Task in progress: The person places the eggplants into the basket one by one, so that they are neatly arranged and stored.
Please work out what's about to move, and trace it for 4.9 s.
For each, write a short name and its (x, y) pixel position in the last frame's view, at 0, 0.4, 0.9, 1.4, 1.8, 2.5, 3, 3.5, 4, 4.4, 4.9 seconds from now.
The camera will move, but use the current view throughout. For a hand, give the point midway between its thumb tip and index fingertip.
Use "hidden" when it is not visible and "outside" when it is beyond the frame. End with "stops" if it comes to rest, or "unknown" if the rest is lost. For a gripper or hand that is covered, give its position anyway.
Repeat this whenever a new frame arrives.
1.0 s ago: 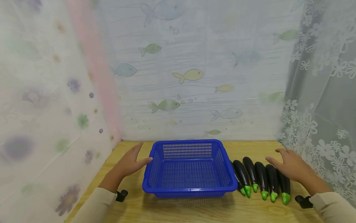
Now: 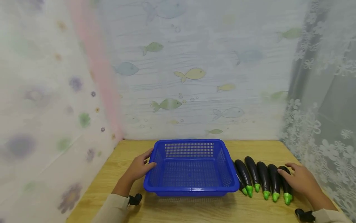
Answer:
dark purple eggplant with green stem: (286, 185) (286, 185) (286, 184) (284, 175) (274, 168) (253, 159) (237, 156) (222, 156) (210, 157) (201, 159) (191, 160)
right hand: (280, 166) (281, 167) (283, 168) (281, 158) (271, 152) (251, 144) (234, 140) (218, 141) (207, 143) (198, 144) (189, 146)

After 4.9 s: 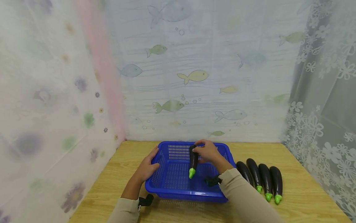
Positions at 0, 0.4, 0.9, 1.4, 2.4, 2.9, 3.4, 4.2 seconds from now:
dark purple eggplant with green stem: (194, 161) (185, 164) (180, 168) (175, 172) (169, 173) stops
right hand: (192, 147) (184, 150) (178, 154) (175, 159) (169, 162) (168, 163) (168, 162) (171, 155)

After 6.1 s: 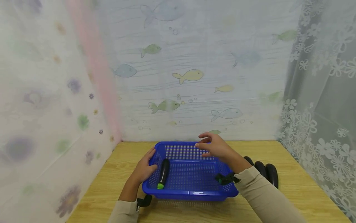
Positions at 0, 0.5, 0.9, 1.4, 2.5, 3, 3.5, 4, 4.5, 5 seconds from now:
dark purple eggplant with green stem: (273, 177) (273, 177) (273, 177) (273, 177) (273, 177) (277, 183) (278, 182) (277, 181) (275, 177) (272, 173)
right hand: (195, 141) (211, 142) (224, 145) (241, 151) (268, 163) (271, 166) (273, 170) (274, 169) (273, 164) (269, 158)

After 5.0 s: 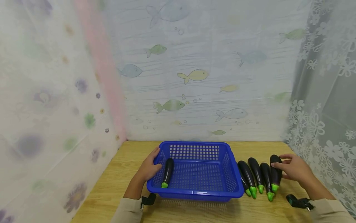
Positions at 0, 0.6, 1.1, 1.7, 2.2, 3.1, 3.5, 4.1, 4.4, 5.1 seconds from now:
dark purple eggplant with green stem: (276, 172) (267, 166) (260, 161) (248, 159) (238, 158) (219, 157) (214, 159) (202, 162) (199, 163) (188, 166)
right hand: (274, 159) (266, 153) (258, 149) (245, 147) (234, 146) (216, 145) (209, 147) (199, 150) (197, 151) (186, 155)

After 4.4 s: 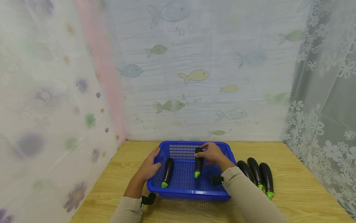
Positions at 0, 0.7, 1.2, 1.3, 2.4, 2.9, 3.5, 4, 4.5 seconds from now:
dark purple eggplant with green stem: (199, 163) (188, 166) (183, 170) (182, 170) (177, 173) stops
right hand: (196, 151) (186, 155) (180, 159) (179, 159) (175, 162) (175, 162) (177, 160) (175, 154) (184, 151)

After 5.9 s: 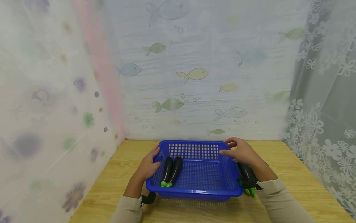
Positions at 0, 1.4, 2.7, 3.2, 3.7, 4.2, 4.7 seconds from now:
right hand: (220, 147) (265, 151) (265, 165) (264, 166) (264, 166) (266, 164) (268, 160)

